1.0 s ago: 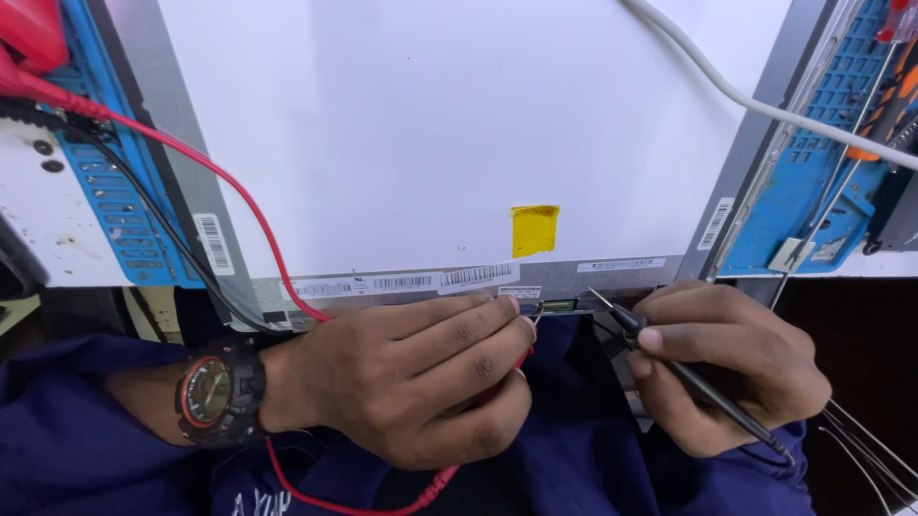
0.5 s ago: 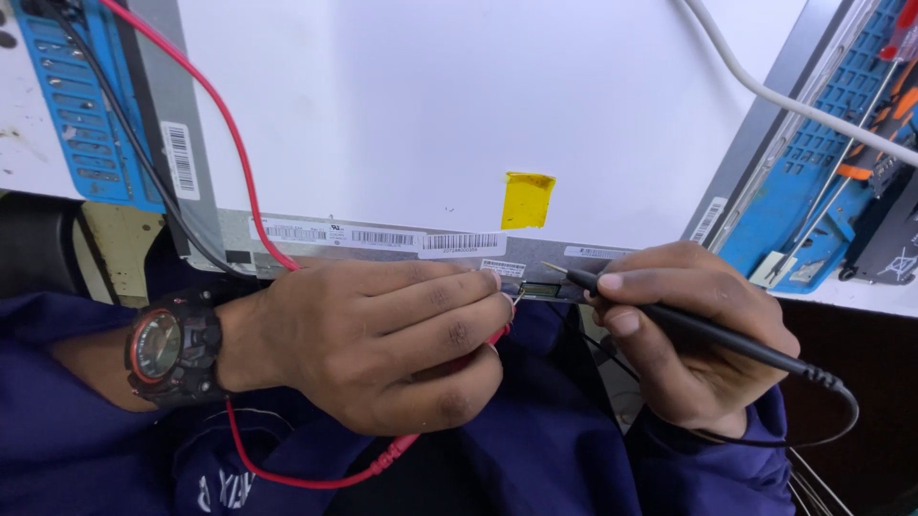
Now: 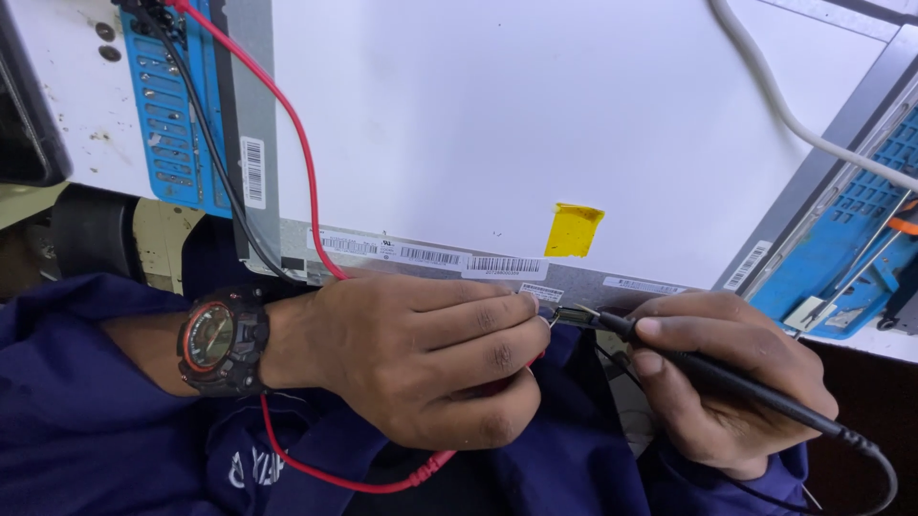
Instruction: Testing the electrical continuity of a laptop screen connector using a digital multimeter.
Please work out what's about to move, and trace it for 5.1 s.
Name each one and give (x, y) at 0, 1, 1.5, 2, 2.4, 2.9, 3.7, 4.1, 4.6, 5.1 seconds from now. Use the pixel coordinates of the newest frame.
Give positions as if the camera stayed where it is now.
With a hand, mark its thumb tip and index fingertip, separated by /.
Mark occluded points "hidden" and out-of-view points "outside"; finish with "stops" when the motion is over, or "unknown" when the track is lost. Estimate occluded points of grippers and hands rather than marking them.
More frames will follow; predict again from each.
black multimeter probe: (717, 376) (703, 375) (703, 378) (703, 383) (702, 384) (701, 380) stops
red multimeter probe: (491, 387) (493, 381) (493, 408) (497, 420) (496, 409) stops
left hand: (523, 395)/(519, 383) (525, 387)/(525, 373) (530, 398)/(514, 394) (529, 416)/(525, 403) (530, 396)/(522, 396) (527, 390)/(516, 389) (523, 384)/(510, 391) stops
right hand: (639, 346)/(653, 327) (625, 342)/(632, 332) (624, 350)/(627, 337) (634, 363)/(633, 344) (626, 365)/(630, 343) (624, 359)/(627, 335) (620, 354)/(624, 336) (620, 350)/(625, 334) stops

